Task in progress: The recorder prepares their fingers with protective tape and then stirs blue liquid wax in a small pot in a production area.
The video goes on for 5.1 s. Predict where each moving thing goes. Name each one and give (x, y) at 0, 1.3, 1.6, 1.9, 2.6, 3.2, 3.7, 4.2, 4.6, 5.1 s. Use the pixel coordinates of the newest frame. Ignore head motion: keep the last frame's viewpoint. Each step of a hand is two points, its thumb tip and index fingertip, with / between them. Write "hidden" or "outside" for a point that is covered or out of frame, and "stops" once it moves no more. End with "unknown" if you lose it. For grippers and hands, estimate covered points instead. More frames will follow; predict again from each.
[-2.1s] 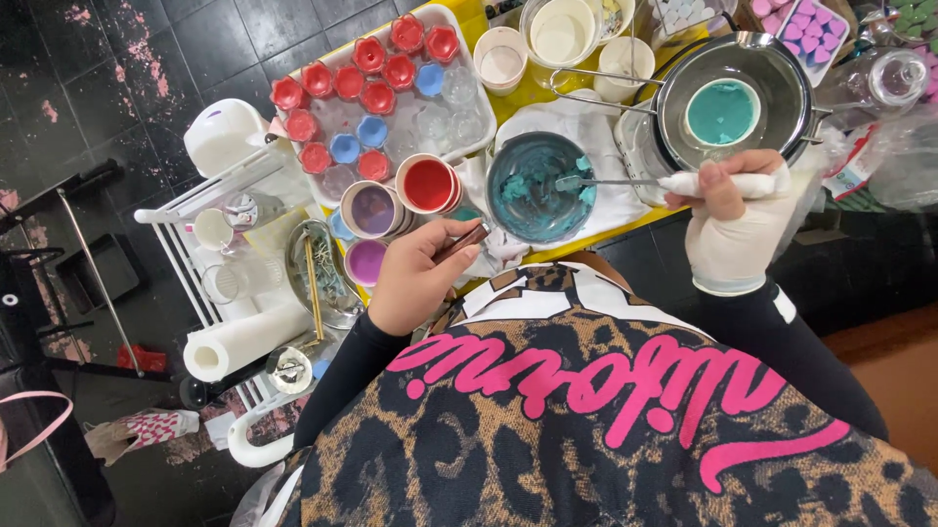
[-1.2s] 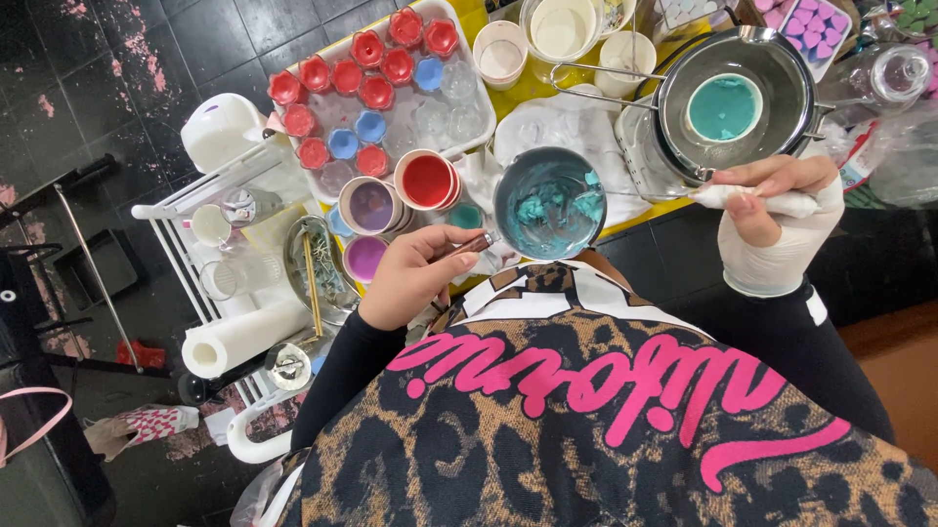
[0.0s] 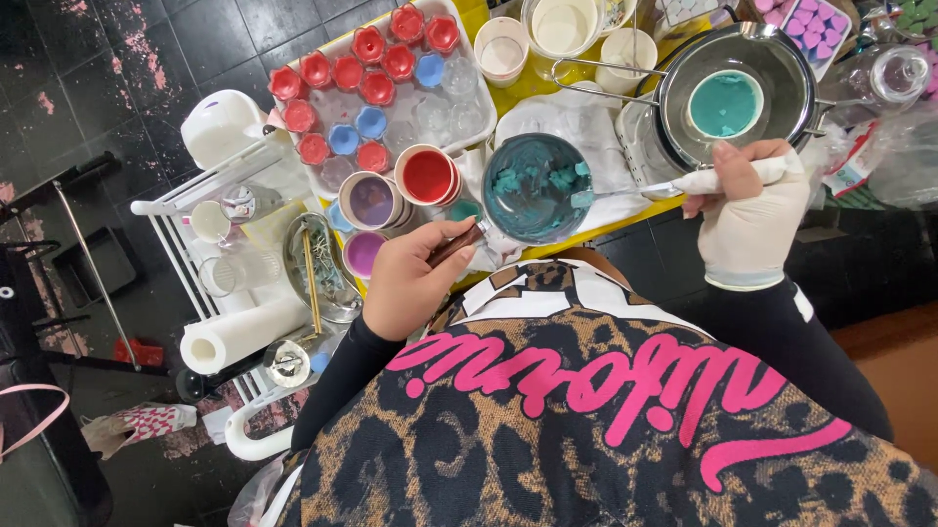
small saucepan with wooden handle: (536, 187) (526, 180) (536, 184) (516, 159) (516, 139) (521, 151) (516, 153) (516, 158) (518, 158) (457, 129)
metal spatula with white wrapped handle: (677, 184) (665, 208) (676, 214) (703, 197) (672, 193) (620, 232) (674, 224) (670, 190) (664, 191) (719, 180)
left hand: (468, 252)/(471, 223) (452, 245)/(462, 221) (458, 245)/(469, 221) (456, 238)/(457, 208) (468, 223)/(457, 192) (471, 230)/(466, 202) (468, 230)/(463, 204) (466, 234)/(462, 208) (468, 235)/(463, 209) (399, 214)/(402, 193)
right hand: (728, 147)/(742, 159) (691, 240)/(738, 244) (715, 246)/(760, 246) (747, 192)/(766, 203) (719, 181)/(734, 185) (638, 272)/(650, 279) (686, 245)/(725, 239) (716, 171)/(737, 171) (716, 177)/(733, 182) (786, 169)/(789, 173)

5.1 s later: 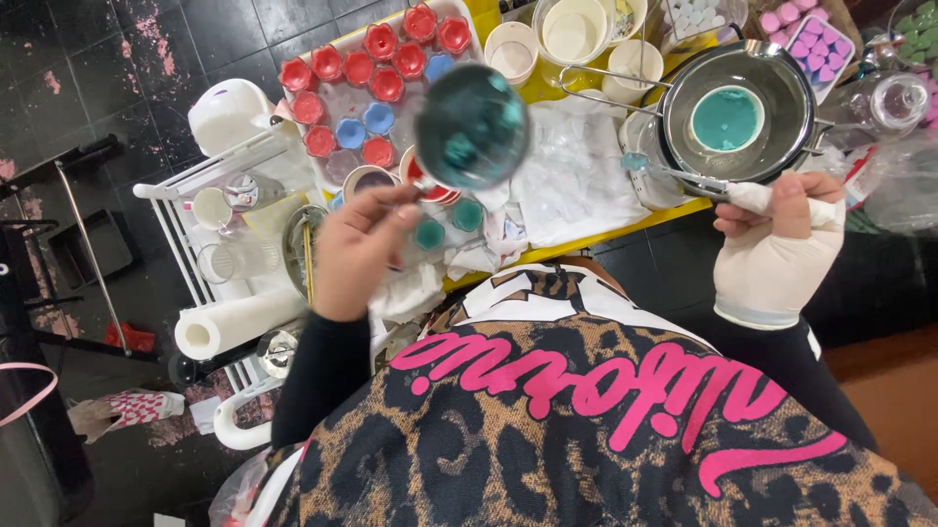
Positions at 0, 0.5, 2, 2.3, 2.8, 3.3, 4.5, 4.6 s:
small saucepan with wooden handle: (471, 127) (373, 78) (357, 88) stops
metal spatula with white wrapped handle: (728, 190) (697, 208) (901, 169) (904, 164) (891, 158) (851, 151) (752, 171) (747, 173)
paper cup of teal wax: (727, 119) (727, 119) (678, 135) (660, 134) (660, 123) (663, 102) (657, 143) (659, 144)
left hand: (408, 210)/(411, 189) (339, 127)/(335, 122) (666, 171)/(689, 112) (656, 171)/(681, 95) (663, 159)/(682, 85) (674, 148)/(699, 49) (675, 189)/(689, 76) (676, 189)/(692, 76)
right hand: (796, 182)/(799, 186) (752, 203)/(757, 208) outside outside outside outside/(929, 159) (750, 195)/(793, 193) (747, 196)/(793, 196)

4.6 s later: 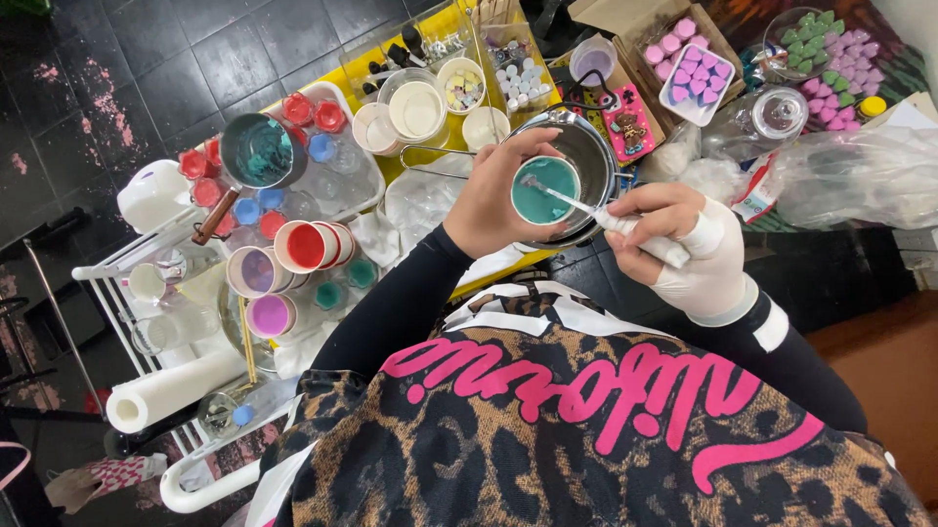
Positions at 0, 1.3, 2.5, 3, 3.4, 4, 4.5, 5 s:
metal spatula with white wrapped handle: (604, 218) (656, 178) (623, 148) (655, 153) (704, 167) (685, 243) (634, 242) (608, 256)
paper cup of teal wax: (545, 190) (545, 195) (557, 186) (554, 206) stops
left hand: (561, 231)/(552, 135) (564, 241)/(530, 108) (576, 238)/(556, 152) (563, 243)/(562, 178) (562, 247)/(566, 181) (567, 247)/(570, 183) (565, 252)/(571, 191) (571, 254)/(571, 189)
right hand: (610, 238)/(640, 238) (632, 242)/(642, 230) (606, 214)/(588, 214) (592, 236)/(613, 224) (681, 236)/(703, 218) (725, 257)/(777, 235) (647, 246)/(688, 237) (598, 264)/(639, 261)

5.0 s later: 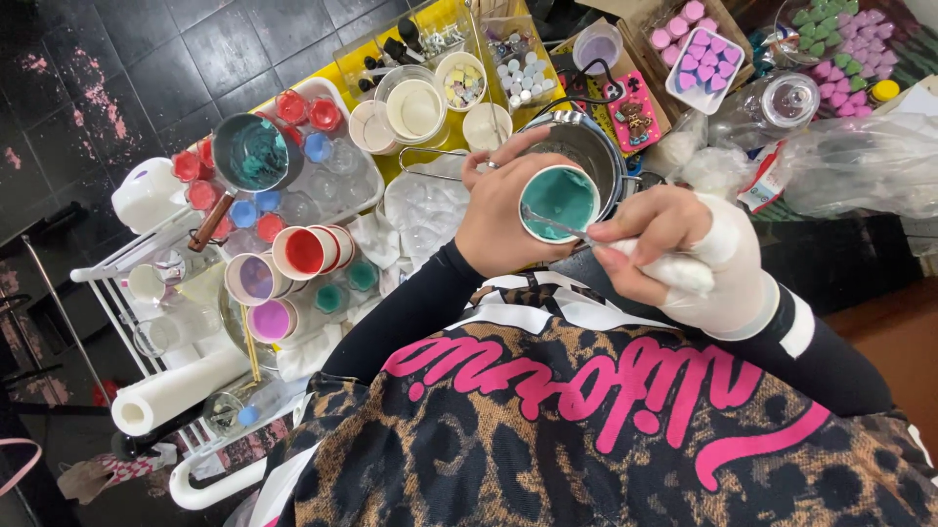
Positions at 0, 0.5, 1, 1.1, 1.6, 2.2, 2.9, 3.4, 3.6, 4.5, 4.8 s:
metal spatula with white wrapped handle: (613, 246) (593, 232) (588, 261) (581, 282) (551, 268) (600, 277) (633, 267) (560, 243) (546, 226) (574, 246) (561, 261)
paper cup of teal wax: (558, 203) (573, 206) (571, 211) (568, 206) (552, 182) (562, 216) (569, 215) (569, 207) (568, 205) (561, 198) (547, 197)
left hand: (575, 245)/(574, 179) (584, 242)/(584, 182) (568, 247)/(582, 188) (571, 233)/(579, 185) (579, 207)/(559, 140) (574, 267)/(579, 169) (576, 258)/(578, 184) (569, 250)/(585, 196) (563, 242)/(579, 196) (582, 263)/(575, 165) (563, 247)/(565, 176)
right hand: (603, 255)/(645, 251) (569, 234)/(601, 223) (573, 284)/(581, 270) (573, 304)/(563, 291) (558, 316)/(550, 310) (633, 310)/(630, 310) (627, 283)/(630, 278) (533, 275)/(537, 245) (516, 263)/(526, 226) (557, 270)/(545, 260) (560, 271)/(542, 271)

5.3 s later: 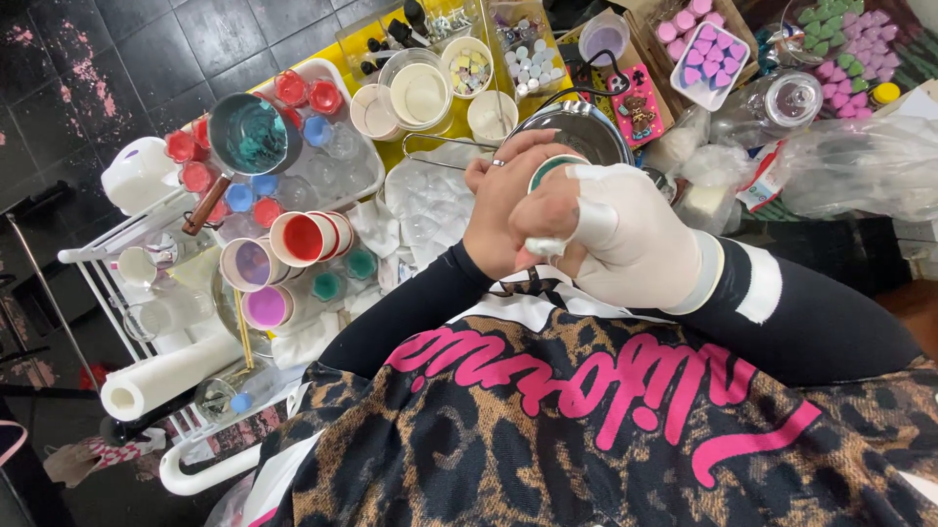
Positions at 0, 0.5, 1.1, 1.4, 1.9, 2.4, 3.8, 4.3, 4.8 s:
metal spatula with white wrapped handle: (545, 239) (533, 239) (562, 273) (561, 277) (596, 291) (618, 244) (622, 222) (619, 192) (571, 270)
paper cup of teal wax: (560, 183) (551, 168) (551, 178) (555, 182) (566, 209) (534, 210) (513, 228) stops
left hand: (567, 245)/(576, 169) (569, 212)/(556, 145) (589, 196)/(552, 139) (594, 204)/(557, 143) (570, 266)/(574, 162) (561, 251)/(546, 174) (544, 263)/(524, 197) (545, 272)/(520, 208) (548, 267)/(518, 200)
right hand: (551, 247)/(524, 233) (507, 245)/(516, 227) (558, 300)/(556, 323) (555, 303)/(555, 331) (608, 337)/(599, 326) (593, 276)/(635, 246) (602, 235)/(639, 213) (623, 187)/(657, 169) (563, 274)/(547, 258)

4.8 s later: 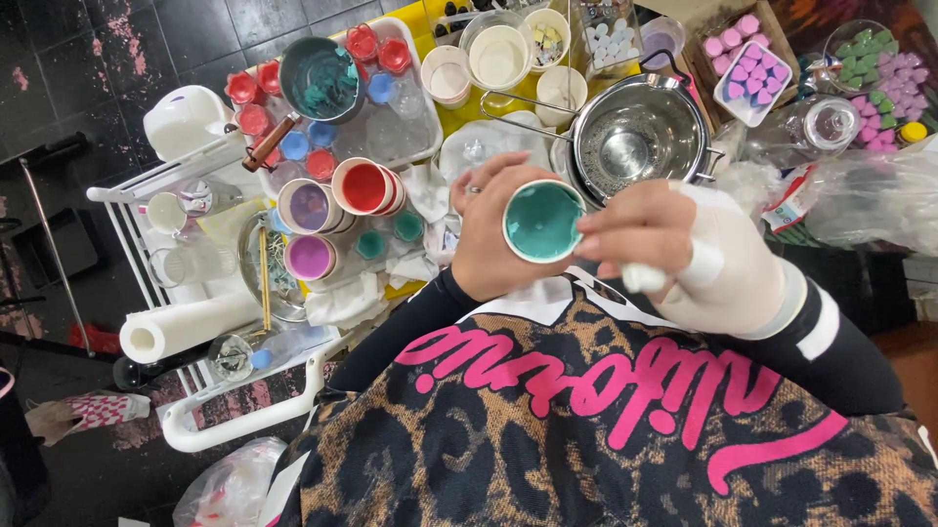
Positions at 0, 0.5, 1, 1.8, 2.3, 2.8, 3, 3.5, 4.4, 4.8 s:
metal spatula with white wrapped handle: (616, 261) (655, 206) (657, 156) (653, 148) (624, 206) (612, 284) (662, 275) (673, 287) (634, 294) (616, 299)
paper cup of teal wax: (544, 221) (559, 241) (565, 244) (557, 241) (562, 258) (558, 239) (570, 243) (561, 235) (558, 223) (556, 240)
left hand: (579, 259)/(558, 189) (593, 268)/(571, 207) (573, 282)/(577, 218) (566, 285)/(576, 221) (572, 311)/(586, 222) (578, 280)/(578, 214) (592, 285)/(586, 217) (594, 274)/(577, 206) (594, 250)/(564, 192) (585, 270)/(561, 206)
right hand: (603, 265)/(595, 245) (628, 225)/(651, 188) (666, 137)/(674, 118) (672, 125)/(670, 105) (613, 228)/(597, 192) (601, 321)/(600, 309) (632, 277)/(658, 264) (665, 308)/(717, 295) (605, 324)/(636, 328) (590, 302)/(613, 285)

